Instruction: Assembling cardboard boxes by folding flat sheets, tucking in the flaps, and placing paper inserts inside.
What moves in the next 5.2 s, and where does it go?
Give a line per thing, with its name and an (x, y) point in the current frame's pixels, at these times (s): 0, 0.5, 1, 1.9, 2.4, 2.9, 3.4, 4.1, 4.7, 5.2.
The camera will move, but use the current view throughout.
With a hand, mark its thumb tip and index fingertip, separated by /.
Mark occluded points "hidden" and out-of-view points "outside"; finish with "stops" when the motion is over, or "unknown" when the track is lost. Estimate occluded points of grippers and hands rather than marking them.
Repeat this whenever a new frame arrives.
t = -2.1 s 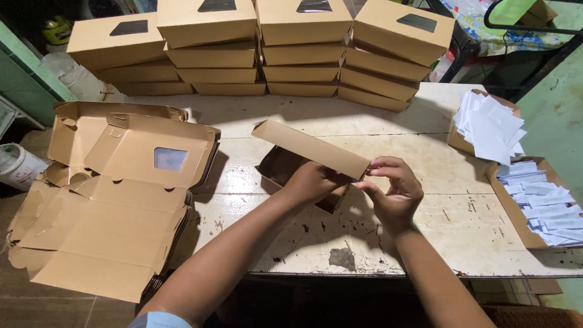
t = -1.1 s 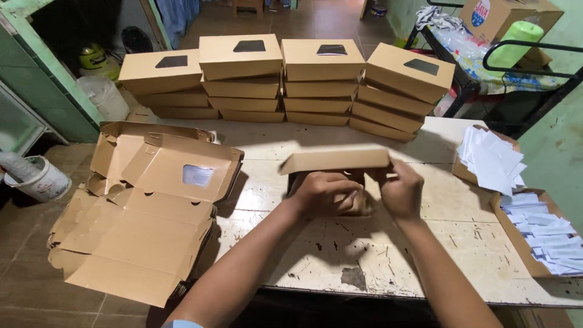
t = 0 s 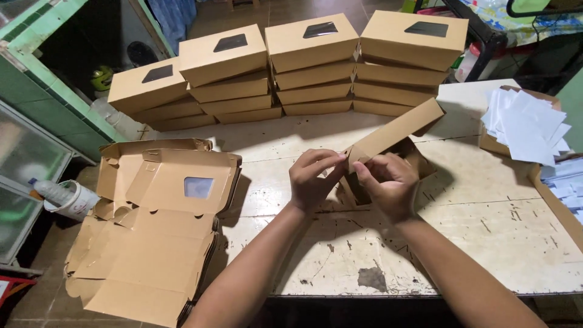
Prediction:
folded brown cardboard box with window: (390, 153) (384, 151) (384, 153) (389, 153) (388, 152) (375, 139) (353, 156) (346, 155) (341, 156) (333, 159)
white paper sheet: (530, 128) (530, 128) (530, 128) (530, 128) (530, 128) (530, 128) (529, 118) (508, 89) (327, 194) (335, 194)
left hand: (347, 161)/(346, 158) (338, 154)/(338, 151) (341, 159)/(340, 154) (346, 161)/(344, 158) (355, 169)/(358, 155) (345, 178)/(332, 129) (327, 166)/(298, 121) (315, 156)/(287, 121) (289, 148)/(270, 118) (295, 148)/(274, 115)
right hand: (356, 163)/(364, 166) (361, 155)/(363, 160) (356, 159)/(357, 163) (353, 161)/(356, 168) (355, 161)/(359, 157) (360, 152)/(358, 153) (478, 146)/(497, 121) (529, 117)/(532, 106) (349, 207)/(339, 197) (409, 153)/(413, 151)

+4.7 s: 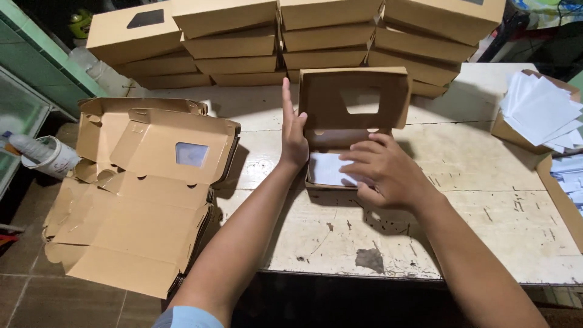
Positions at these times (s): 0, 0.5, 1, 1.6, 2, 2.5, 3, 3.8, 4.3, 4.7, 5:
folded brown cardboard box with window: (352, 129) (341, 133) (331, 123) (325, 124) (329, 124) (328, 124) (359, 131) (365, 133) (364, 132) (359, 133) (366, 127)
small white paper slip: hidden hidden hidden outside (560, 122) (351, 161) (345, 162) hidden hidden hidden hidden
left hand: (296, 116)/(278, 81) (302, 117)/(282, 77) (298, 116)/(284, 82) (288, 114)/(278, 84) (296, 113)/(281, 81) (300, 117)/(281, 83) (302, 120)/(310, 86) (321, 120)/(320, 108) (326, 134)/(325, 111) (329, 156)/(340, 112) (330, 148)/(327, 98)
right hand: (356, 184)/(346, 174) (427, 132)/(431, 130) outside outside (562, 114)/(564, 107) (344, 160)/(349, 157) (427, 112)/(445, 84) (409, 155)/(400, 111) (413, 152)/(402, 114) (380, 156)/(365, 123) (374, 153)/(369, 117)

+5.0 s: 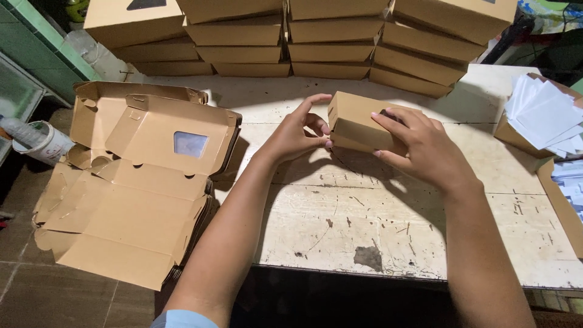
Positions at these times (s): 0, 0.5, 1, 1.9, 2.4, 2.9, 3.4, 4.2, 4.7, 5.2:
folded brown cardboard box with window: (369, 126) (369, 125) (372, 124) (367, 122) (360, 138) (354, 148) (351, 150) outside outside outside
left hand: (331, 146)/(330, 95) (327, 145)/(330, 90) (322, 143)/(327, 90) (320, 136)/(322, 88) (334, 135)/(323, 97) (327, 130)/(331, 112) (324, 128)/(333, 119) (313, 103)/(326, 92) (334, 127)/(341, 123) (284, 250)/(310, 231)
right hand: (376, 152)/(373, 116) (368, 155)/(364, 119) (354, 154)/(355, 118) (343, 153)/(348, 121) (367, 181)/(371, 119) (369, 189)/(366, 127) (370, 190)/(364, 126) outside (351, 109)/(339, 78) (354, 159)/(350, 141)

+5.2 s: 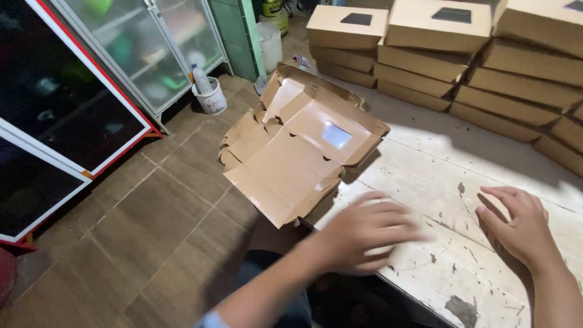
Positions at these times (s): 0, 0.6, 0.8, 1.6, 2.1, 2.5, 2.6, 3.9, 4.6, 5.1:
flat cardboard box blank with window: (302, 155) (301, 150) (295, 148) (297, 141) (295, 127) (258, 90) (280, 66) (455, 217) (456, 221) (469, 216)
left hand: (391, 244)/(430, 239) (262, 204)/(273, 205) (263, 198)/(269, 201) (252, 189)/(256, 183) (251, 167)/(246, 169) (233, 141)/(230, 117) (264, 154)/(261, 120) (504, 271)/(520, 229) (486, 261)/(508, 249) (487, 256)/(505, 234)
right hand: (479, 208)/(480, 190) (478, 206)/(477, 191) (479, 206)/(478, 191) (477, 205)/(477, 190) (475, 204)/(477, 189) (474, 204)/(474, 189) (474, 205)/(473, 189) (537, 287)/(548, 283) (562, 270)/(576, 250) (520, 270)/(532, 267)

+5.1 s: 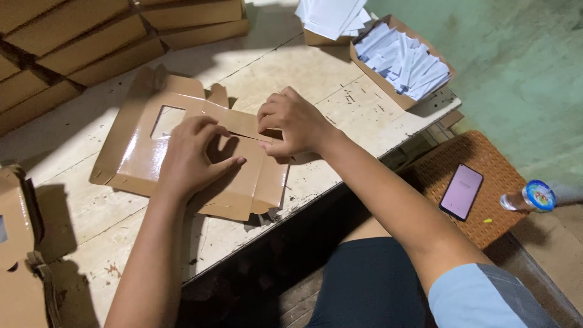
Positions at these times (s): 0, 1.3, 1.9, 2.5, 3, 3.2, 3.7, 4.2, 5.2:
flat cardboard box blank with window: (200, 150) (232, 154) (243, 175) (252, 169) (245, 177) (242, 180) (252, 173) (235, 170) (235, 155)
left hand: (239, 162)/(228, 136) (216, 146)/(180, 114) (206, 143)/(182, 109) (186, 131)/(171, 88) (157, 127)/(144, 111) (155, 131)/(128, 104) (181, 136)/(130, 88) (171, 145)/(149, 101) (218, 216)/(198, 177)
right hand: (259, 146)/(263, 134) (222, 112)/(220, 107) (225, 111)/(217, 88) (245, 98)/(232, 72) (239, 105)/(234, 101) (231, 115)/(231, 111) (228, 94)/(219, 73) (235, 163)/(221, 114) (228, 153)/(222, 104)

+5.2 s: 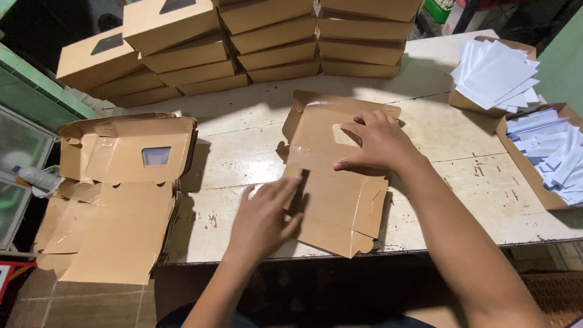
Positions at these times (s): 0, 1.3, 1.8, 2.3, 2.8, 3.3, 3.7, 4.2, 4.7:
flat cardboard box blank with window: (337, 175) (321, 176) (317, 177) (316, 156) (317, 155) (334, 205) (323, 209) (318, 216) (318, 194)
left hand: (300, 219)/(300, 179) (275, 218)/(278, 201) (286, 258)/(294, 203) (280, 173)/(251, 126) (280, 160)/(272, 134) (284, 218)/(289, 216) (284, 220)/(291, 188) (312, 230)/(304, 189) (310, 225)/(302, 190)
right hand: (333, 171)/(344, 129) (345, 222)/(342, 205) (349, 246)/(354, 218) (345, 150)/(341, 110) (341, 145)/(335, 117) (320, 178)/(316, 129) (321, 172)/(320, 133) (341, 185)/(328, 179) (342, 134)/(336, 121)

